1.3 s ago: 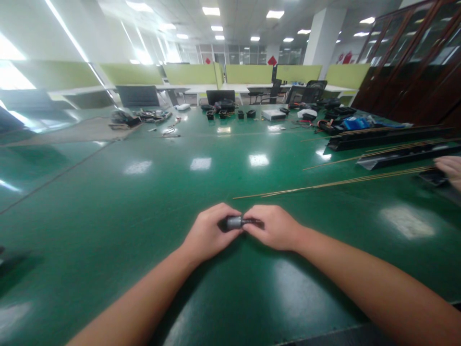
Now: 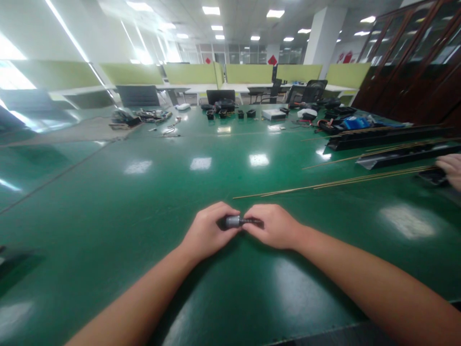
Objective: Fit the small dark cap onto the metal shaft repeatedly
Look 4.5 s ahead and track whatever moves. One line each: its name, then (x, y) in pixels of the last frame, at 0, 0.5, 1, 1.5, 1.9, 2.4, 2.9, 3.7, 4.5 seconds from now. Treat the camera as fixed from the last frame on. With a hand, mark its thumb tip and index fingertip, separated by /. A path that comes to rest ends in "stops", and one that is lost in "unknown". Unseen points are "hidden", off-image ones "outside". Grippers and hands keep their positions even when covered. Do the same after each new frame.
gray cylindrical motor with metal shaft: (233, 222) (233, 221) (233, 222) (233, 222) (233, 221) (232, 221) (231, 219) (229, 217) (226, 215)
left hand: (239, 226)/(239, 217) (239, 226)/(239, 218) (238, 227)/(239, 218) (239, 227)/(239, 218) (238, 225)/(239, 217) (239, 223)/(238, 216) (238, 222)/(238, 215) (235, 221)/(234, 213) (232, 219)/(231, 211)

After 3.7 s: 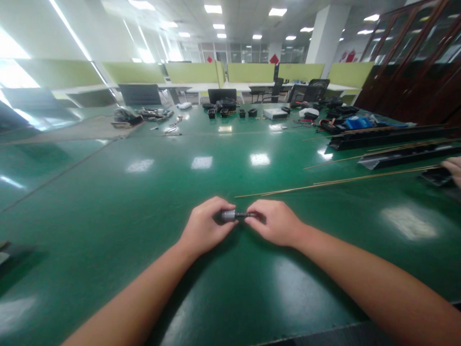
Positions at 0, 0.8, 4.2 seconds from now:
gray cylindrical motor with metal shaft: (229, 215) (226, 214) outside
small dark cap: (255, 214) (255, 214) (248, 223)
left hand: (236, 220)/(235, 212) (232, 218)/(231, 210) (170, 243)/(168, 230)
right hand: (249, 221)/(248, 218) (250, 219)/(249, 217) (244, 230)/(245, 227)

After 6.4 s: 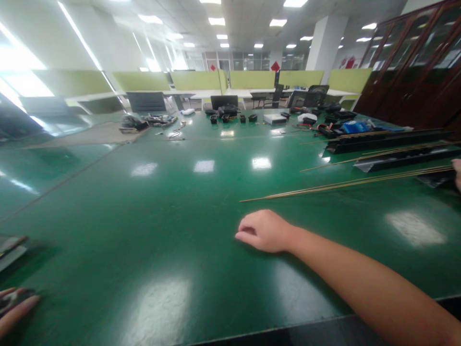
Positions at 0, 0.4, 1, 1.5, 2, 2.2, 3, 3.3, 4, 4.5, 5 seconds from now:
small dark cap: (246, 231) hidden hidden hidden hidden hidden hidden hidden (247, 217) (250, 217) (251, 219)
right hand: (237, 237)/(242, 237) (238, 238)/(241, 237) (244, 230)/(247, 229) (244, 237)/(242, 227) (244, 237)/(242, 227) (244, 237)/(242, 227) (244, 236)/(241, 227) (244, 236)/(244, 231) (246, 223)/(245, 220) (246, 224)/(240, 216) (245, 225)/(241, 221)

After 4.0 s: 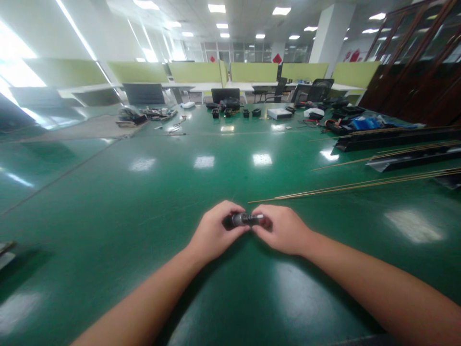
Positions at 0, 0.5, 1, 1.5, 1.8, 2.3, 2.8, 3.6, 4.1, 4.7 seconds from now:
gray cylindrical motor with metal shaft: (237, 220) (240, 221) (242, 224) (243, 224) (242, 224) (241, 223) (240, 223) (236, 220) (234, 219) (226, 210)
left hand: (246, 225)/(244, 215) (249, 227)/(248, 218) (250, 231)/(250, 219) (249, 230)/(250, 220) (248, 230)/(248, 219) (247, 230)/(248, 219) (245, 229)/(247, 218) (242, 225)/(243, 215) (240, 224)/(241, 213) (232, 215)/(229, 206)

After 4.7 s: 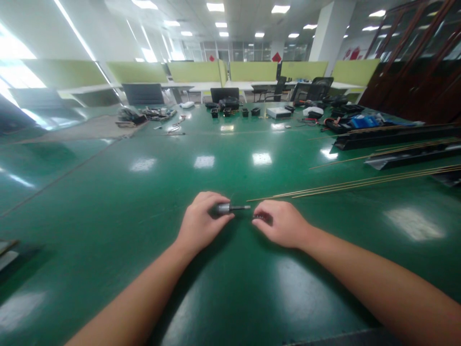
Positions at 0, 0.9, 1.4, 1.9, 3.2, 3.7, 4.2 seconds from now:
gray cylindrical motor with metal shaft: (224, 209) hidden hidden outside outside hidden hidden
small dark cap: (258, 217) (257, 220) (256, 220) (255, 227) hidden hidden hidden
right hand: (256, 222)/(256, 220) (254, 226)/(254, 223) (253, 227)/(254, 224) (249, 235)/(250, 232) (249, 251)/(250, 248) (249, 256)/(248, 248) (236, 249)/(247, 245)

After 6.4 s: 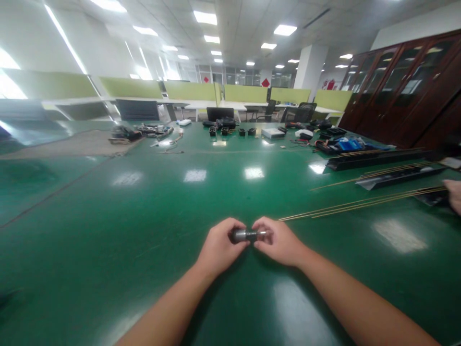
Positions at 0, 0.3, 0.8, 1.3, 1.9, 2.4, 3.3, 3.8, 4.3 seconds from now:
right hand: (258, 245)/(253, 233) (256, 247)/(251, 238) (255, 247)/(250, 238) (254, 246)/(250, 240) (252, 244)/(249, 241) (253, 243)/(250, 242) (254, 242)/(252, 239) (255, 238)/(255, 236) (257, 238)/(257, 235)

